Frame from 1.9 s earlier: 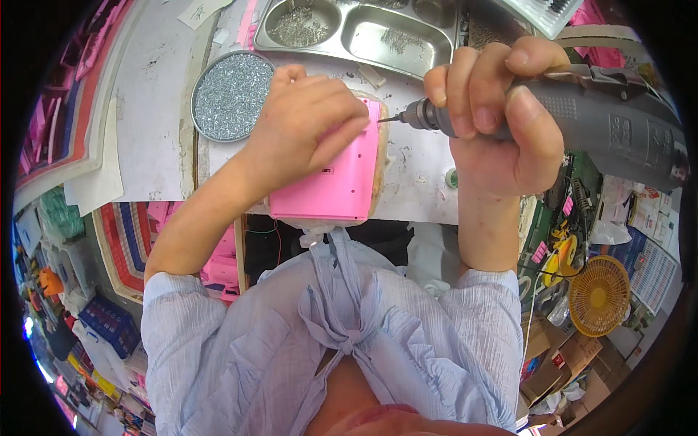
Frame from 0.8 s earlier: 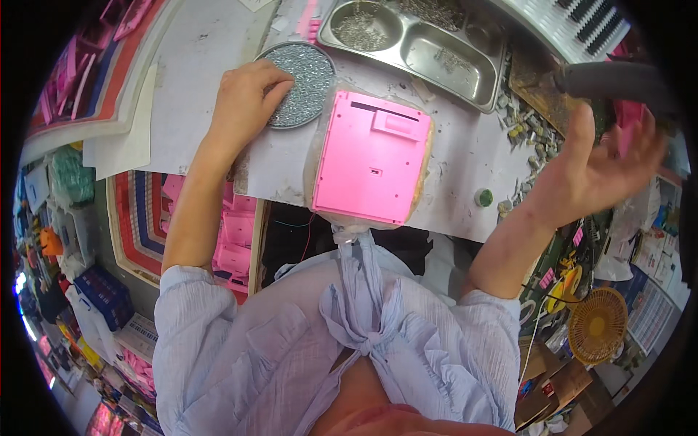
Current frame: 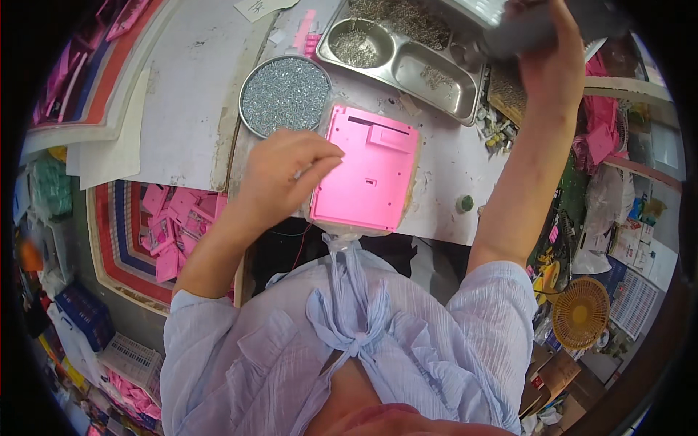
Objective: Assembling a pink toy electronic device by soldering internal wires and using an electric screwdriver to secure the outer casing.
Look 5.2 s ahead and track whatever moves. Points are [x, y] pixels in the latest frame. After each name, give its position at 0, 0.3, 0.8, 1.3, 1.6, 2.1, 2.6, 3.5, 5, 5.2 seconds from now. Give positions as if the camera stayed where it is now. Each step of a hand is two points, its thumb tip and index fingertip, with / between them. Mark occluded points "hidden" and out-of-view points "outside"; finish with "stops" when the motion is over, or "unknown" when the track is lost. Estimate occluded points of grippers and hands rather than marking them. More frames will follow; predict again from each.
grey electric screwdriver: [540, 29] [537, 236] [540, 243] [502, 269] [474, 298] [471, 269] [512, 214] [505, 129] [427, 71] [433, 98]
closed pink toy casing: [365, 170] [365, 170] [365, 170] [371, 171] [369, 168] [370, 168] [371, 164] [372, 160] [344, 167] [344, 167]
left hand: [336, 164]/[334, 156] [368, 204]/[369, 193] [378, 215]/[382, 204] [367, 199]/[378, 190] [370, 200]/[373, 193] [374, 201]/[375, 194] [372, 201]/[374, 192] [374, 204]/[375, 195] [293, 108]/[287, 107] [293, 106]/[284, 107]
right hand: [536, 4]/outside [550, 253]/[523, 201] [524, 261]/[509, 205] [444, 262]/[452, 236] [409, 274]/[424, 263] [404, 251]/[421, 237] [460, 218]/[468, 202] [443, 130]/[453, 127] [352, 71]/[369, 75] [366, 101]/[386, 92]

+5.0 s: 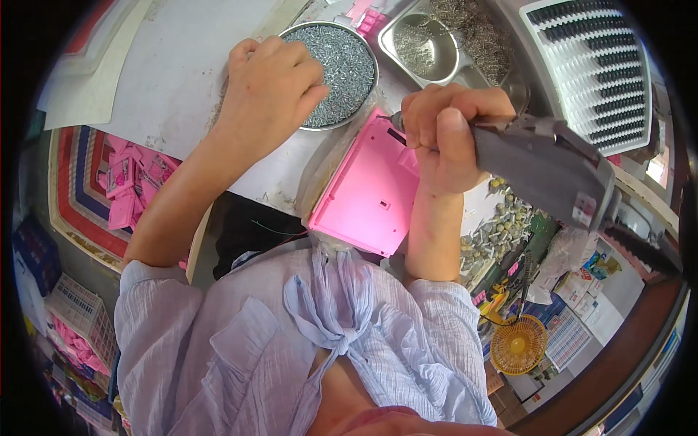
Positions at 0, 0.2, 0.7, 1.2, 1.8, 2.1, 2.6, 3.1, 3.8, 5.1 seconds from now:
grey electric screwdriver: [523, 158] [530, 214] [535, 253] [504, 298] [427, 291] [446, 340] [430, 337] [496, 341] [527, 277] [575, 258]
closed pink toy casing: [371, 187] [371, 187] [371, 187] [371, 187] [371, 187] [371, 187] [354, 209] [384, 214] [403, 210] hidden
left hand: [319, 89]/[312, 84] [318, 85]/[308, 82] [350, 161]/[343, 154] [340, 191]/[335, 181] [310, 189]/[296, 188] [321, 203]/[317, 202] [314, 217]/[340, 198] [343, 199]/[373, 194] [374, 201]/[391, 198] [131, 28]/[128, 14]
right hand: [443, 107]/[451, 113] [462, 171]/[475, 158] [508, 269]/[505, 200] [466, 317]/[463, 245] [325, 251]/[352, 229] [409, 337]/[404, 282] [362, 314]/[374, 286] [456, 314]/[456, 292] [487, 249]/[488, 241] [565, 257]/[571, 213]

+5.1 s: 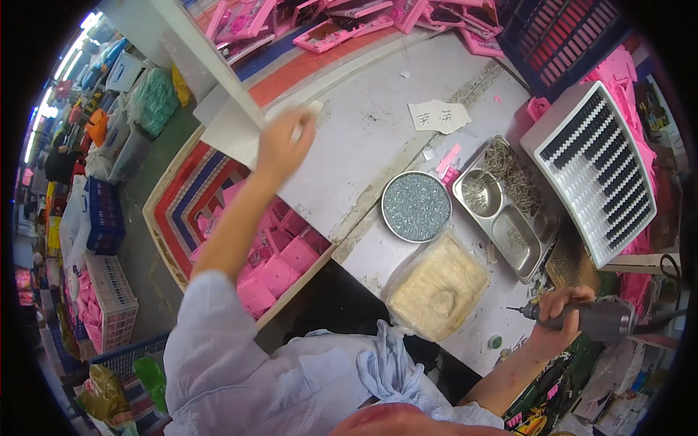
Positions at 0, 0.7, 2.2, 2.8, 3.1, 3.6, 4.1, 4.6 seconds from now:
grey electric screwdriver: [583, 317] [596, 278] stops
open pink casing with circuit board: hidden [334, 71] [440, 283] [443, 281] [441, 286] [440, 283] [444, 282] [440, 287]
left hand: [303, 125]/[303, 112] [336, 83]/[331, 75] [402, 313]/[417, 309] [410, 325]/[427, 320] [401, 333]/[423, 331] [370, 295]/[368, 291] [373, 307]/[380, 300] [374, 304]/[382, 296]
right hand: [572, 314]/[576, 286] [576, 326]/[602, 314] [441, 330]/[451, 318] [414, 356]/[410, 349] [454, 315]/[460, 301] [398, 313]/[408, 297] [391, 310]/[400, 304] [601, 206]/[606, 203]

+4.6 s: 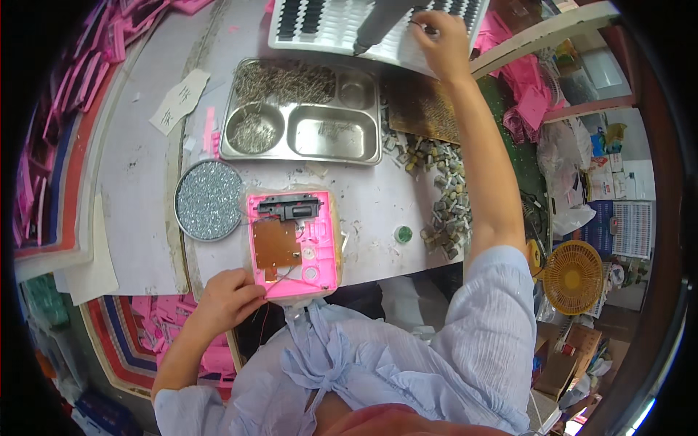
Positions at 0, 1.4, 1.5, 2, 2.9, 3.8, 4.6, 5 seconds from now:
small round black component: [429, 28] [311, 273] stops
white plastic piece: hidden hidden hidden [368, 197] [408, 196] [406, 226] [383, 262] [381, 255]
left hand: [263, 303]/[260, 294] [263, 300]/[261, 289] [259, 304]/[259, 294] [303, 153]/[304, 145] [329, 112]/[326, 115] [351, 201]/[352, 195] [325, 253]/[321, 243] [322, 247]/[317, 241]
right hand: [416, 27]/[420, 21] [325, 267]/[326, 258] [348, 215]/[339, 201] [370, 205]/[368, 196] [389, 200]/[398, 192] [394, 234]/[393, 213] [388, 271]/[375, 249] [381, 268]/[375, 244]

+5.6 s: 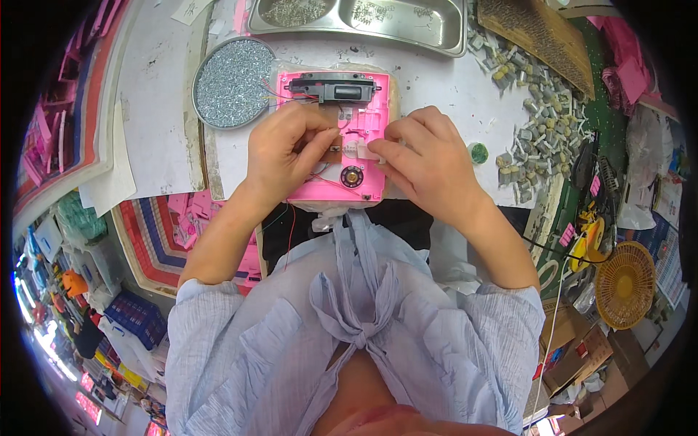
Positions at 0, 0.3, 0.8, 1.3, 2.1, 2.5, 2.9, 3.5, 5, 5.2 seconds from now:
small grey motor: hidden hidden hidden [533, 110] [499, 226] [512, 206] [509, 205] [511, 208] [444, 181] [406, 175]
left hand: [334, 133]/[327, 129] [336, 135]/[328, 131] [338, 134]/[330, 129] [341, 152]/[342, 139] [502, 218]/[486, 209] [524, 49]/[518, 39] [536, 55]/[529, 45] [527, 44]/[521, 37] [393, 196]/[399, 181] [384, 194]/[384, 167]
right hand: [388, 168]/[380, 148] [382, 169]/[373, 152] [369, 165]/[362, 148] [529, 110]/[534, 101] [494, 237]/[502, 193] [507, 223]/[509, 181] [504, 222]/[506, 182] [503, 227]/[509, 187] [437, 203]/[436, 158] [407, 195]/[398, 153]

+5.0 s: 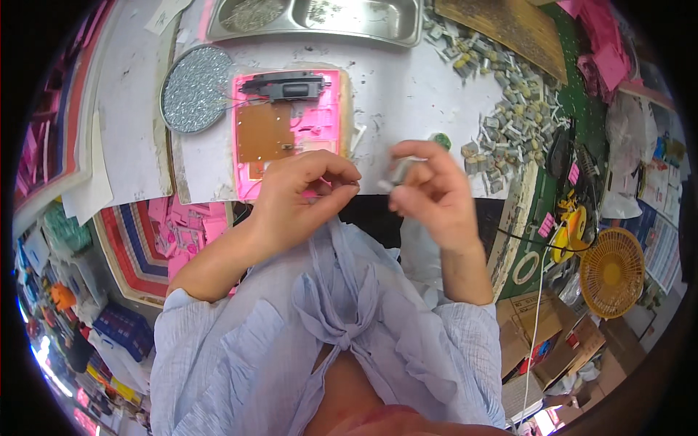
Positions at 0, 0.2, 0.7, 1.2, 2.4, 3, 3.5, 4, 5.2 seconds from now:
small grey motor: [398, 171] [358, 168] [351, 179] [331, 185] [324, 118] hidden hidden hidden hidden
left hand: [347, 191]/[352, 175] [337, 189]/[335, 162] [331, 191]/[328, 174] [320, 191]/[315, 177] [292, 169]/[301, 149] [248, 129]/[242, 121] [253, 131]/[244, 124] [251, 129]/[240, 123] [313, 117]/[323, 99]
right hand: [392, 194]/[389, 148] [359, 188]/[350, 146] [346, 193]/[347, 149] [333, 198]/[330, 178] [331, 126]/[331, 109] [306, 114]/[296, 97] [275, 112]/[262, 101] [251, 103]/[244, 94] [333, 122]/[329, 111]

